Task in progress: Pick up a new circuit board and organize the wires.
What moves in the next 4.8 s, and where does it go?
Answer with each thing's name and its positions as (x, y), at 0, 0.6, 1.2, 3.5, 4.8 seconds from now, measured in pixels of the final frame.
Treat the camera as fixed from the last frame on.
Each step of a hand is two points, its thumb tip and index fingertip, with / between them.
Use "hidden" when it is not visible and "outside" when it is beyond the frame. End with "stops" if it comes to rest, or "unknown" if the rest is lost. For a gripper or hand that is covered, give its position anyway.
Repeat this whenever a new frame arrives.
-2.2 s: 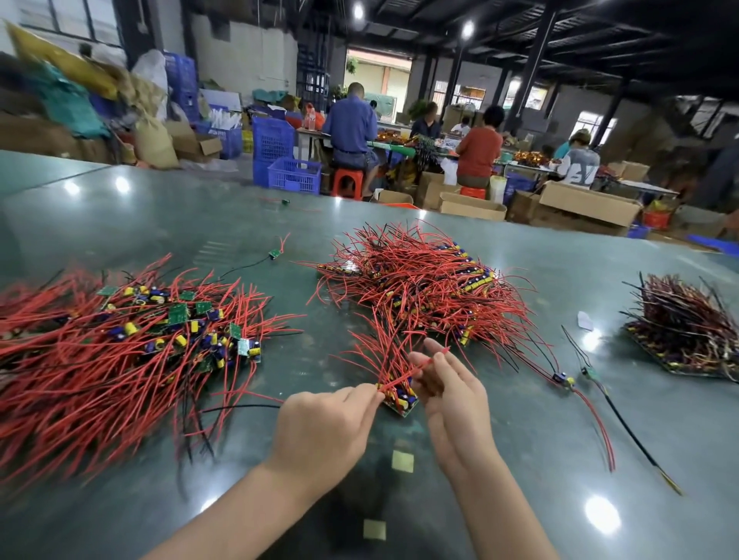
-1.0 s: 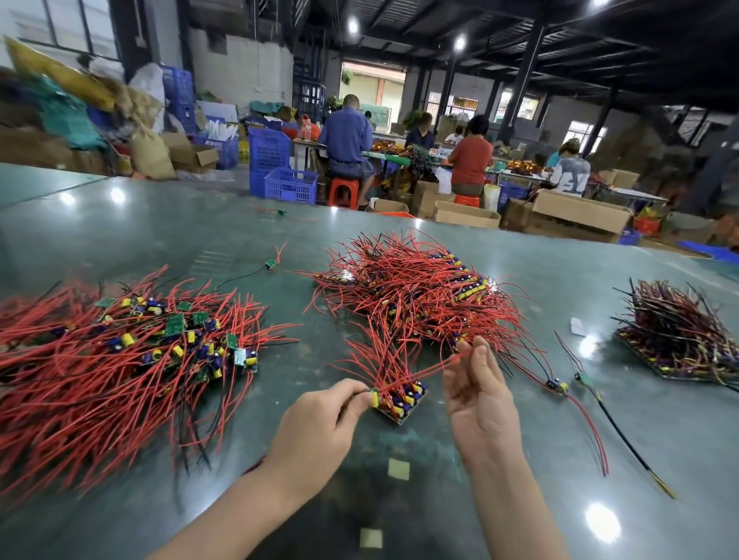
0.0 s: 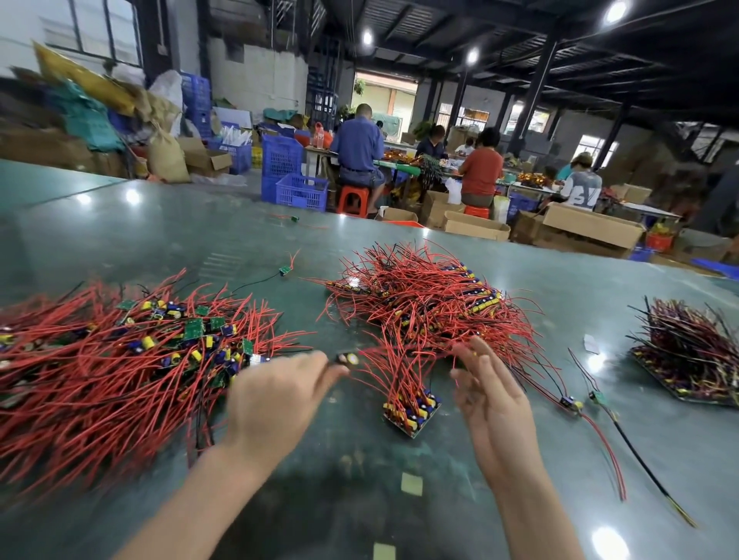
green circuit board panel with red wires: (411, 412) (410, 416) (375, 390) (377, 412) (380, 374)
left hand: (342, 361)/(308, 385) (379, 432)/(372, 382) (360, 391)/(355, 386) (344, 418)/(362, 437) (377, 405)/(380, 397)
right hand: (475, 359)/(466, 341) (389, 423)/(435, 370) (389, 386)/(407, 361) (385, 413)/(373, 393) (383, 397)/(391, 374)

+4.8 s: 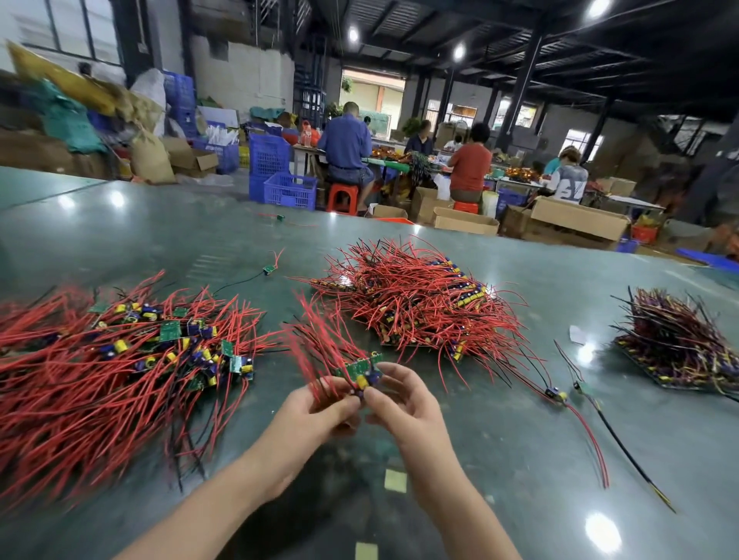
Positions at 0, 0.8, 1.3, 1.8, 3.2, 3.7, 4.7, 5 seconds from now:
small circuit board with red and black wires: hidden (371, 392) (367, 388) (354, 396) (319, 366) (265, 386) (331, 408) (323, 397)
left hand: (359, 402)/(361, 393) (347, 399)/(352, 391) (366, 400)/(360, 356) (344, 390)/(344, 388) (285, 350)/(284, 354) (270, 333)/(281, 342) (356, 394)/(355, 413) (358, 397)/(352, 402)
right hand: (364, 393)/(371, 370) (373, 389)/(359, 390) (369, 390)/(368, 376) (362, 398)/(363, 393) (396, 376)/(387, 374) (455, 351)/(387, 375) (376, 380)/(361, 396) (382, 375)/(368, 388)

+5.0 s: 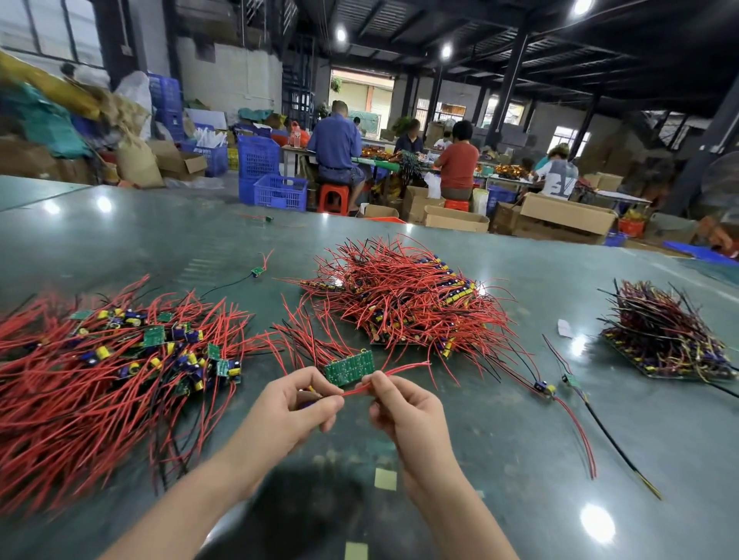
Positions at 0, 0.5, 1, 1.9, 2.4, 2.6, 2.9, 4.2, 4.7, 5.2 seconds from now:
small circuit board with red and black wires: (309, 398) (330, 401) (318, 381) (320, 406) (304, 389) (304, 389) (214, 352) (154, 335) stops
small circuit board with red and black wires: (544, 388) (544, 388) (544, 388) (544, 388) (544, 388) (544, 388) (544, 388) (561, 362) (334, 384) (348, 402)
left hand: (345, 397)/(339, 402) (346, 396)/(352, 405) (317, 372)/(319, 399) (337, 405)/(333, 417) (302, 387)/(305, 397) (300, 385)/(301, 397) (258, 348)/(263, 359) (322, 409)/(340, 381) (331, 382)/(357, 375) (357, 406)/(363, 413)
right hand: (369, 374)/(354, 388) (353, 384)/(352, 404) (367, 377)/(372, 376) (361, 389)/(357, 397) (399, 375)/(397, 373) (397, 376)/(395, 377) (405, 368)/(399, 366) (559, 366)/(567, 359) (321, 406)/(331, 389) (353, 402)/(344, 397)

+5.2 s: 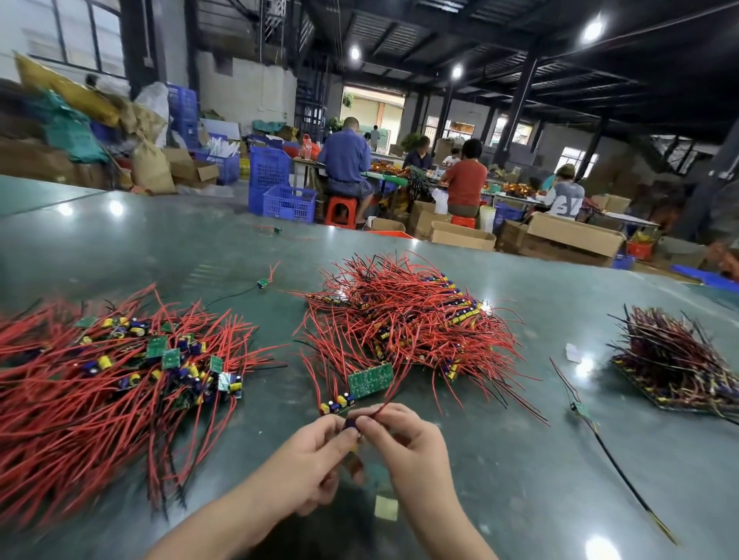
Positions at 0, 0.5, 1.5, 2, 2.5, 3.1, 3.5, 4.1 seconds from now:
small circuit board with red and black wires: (351, 426) (356, 423) (349, 431) (350, 429) (349, 430) (344, 407) (337, 409) (372, 391)
left hand: (359, 429)/(365, 437) (356, 430)/(355, 454) (347, 432)/(339, 460) (347, 429)/(342, 454) (344, 431)/(334, 456) (327, 410)/(337, 428) (320, 413)/(325, 431) (301, 396)/(298, 422)
right hand: (355, 424)/(347, 420) (376, 409)/(366, 407) (408, 397)/(407, 383) (431, 396)/(427, 386) (454, 382)/(445, 378) (457, 377)/(452, 364) (451, 377)/(444, 367) (480, 372)/(477, 361)

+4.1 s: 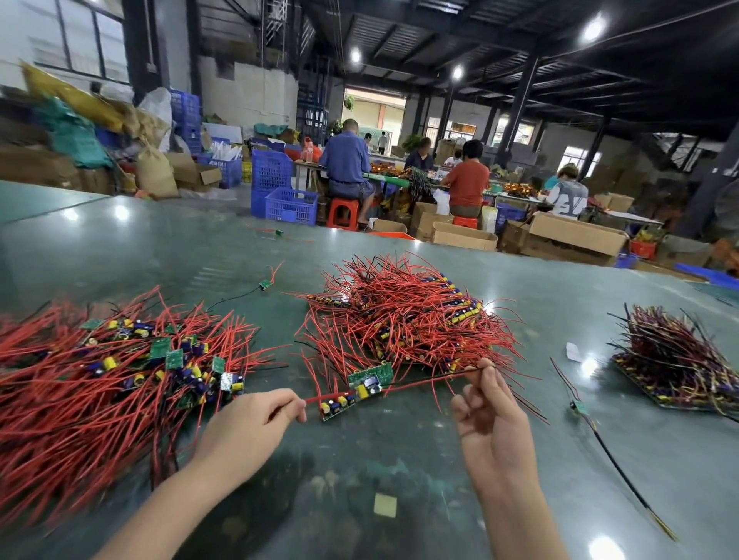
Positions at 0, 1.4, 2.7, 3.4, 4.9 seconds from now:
small circuit board with red and black wires: (344, 402) (344, 402) (364, 412) (364, 419) (377, 409)
small circuit board with red and black wires: (329, 409) (329, 409) (344, 414) stops
left hand: (300, 396)/(298, 422) (196, 359)/(165, 316) (352, 427)/(347, 407) (345, 428)/(349, 411) (333, 415)/(344, 415)
right hand: (477, 371)/(473, 360) (440, 390)/(432, 373) (357, 421)/(356, 406) (363, 424)/(353, 419) (383, 399)/(376, 395)

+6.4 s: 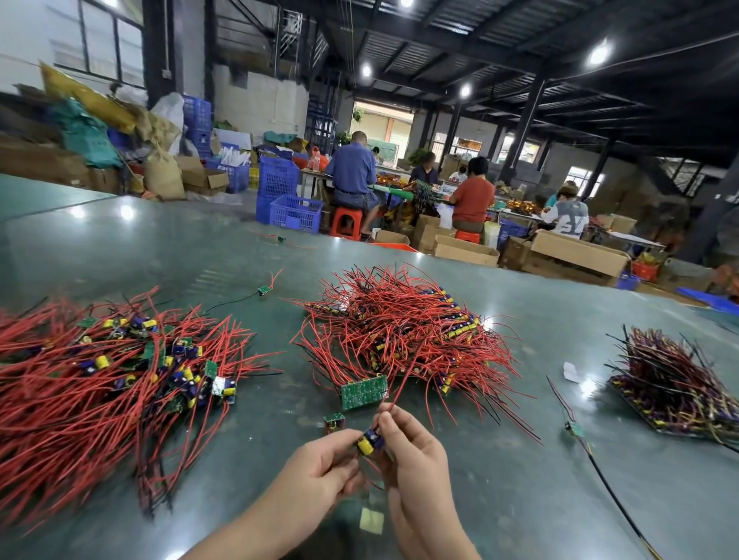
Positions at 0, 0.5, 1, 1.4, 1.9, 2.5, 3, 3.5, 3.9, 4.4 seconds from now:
small circuit board with red and black wires: (369, 442) (354, 433) (349, 432) (341, 427) (327, 422) (295, 369) (352, 412) (356, 444) (359, 431) (351, 436)
left hand: (364, 460)/(385, 449) (365, 437)/(370, 443) (360, 434)/(364, 448) (351, 434)/(350, 437) (340, 427)/(335, 434) (297, 386)/(321, 371) (351, 444)/(365, 388) (370, 474)/(359, 425) (357, 458)/(360, 438) (368, 448)/(358, 442)
right hand: (372, 419)/(370, 412) (369, 415)/(379, 407) (406, 397)/(410, 396) (430, 392)/(419, 393) (435, 392)/(431, 391) (433, 391)/(423, 379) (362, 405)/(330, 434) (339, 419)/(360, 471) (365, 413)/(362, 418) (355, 425)/(352, 422)

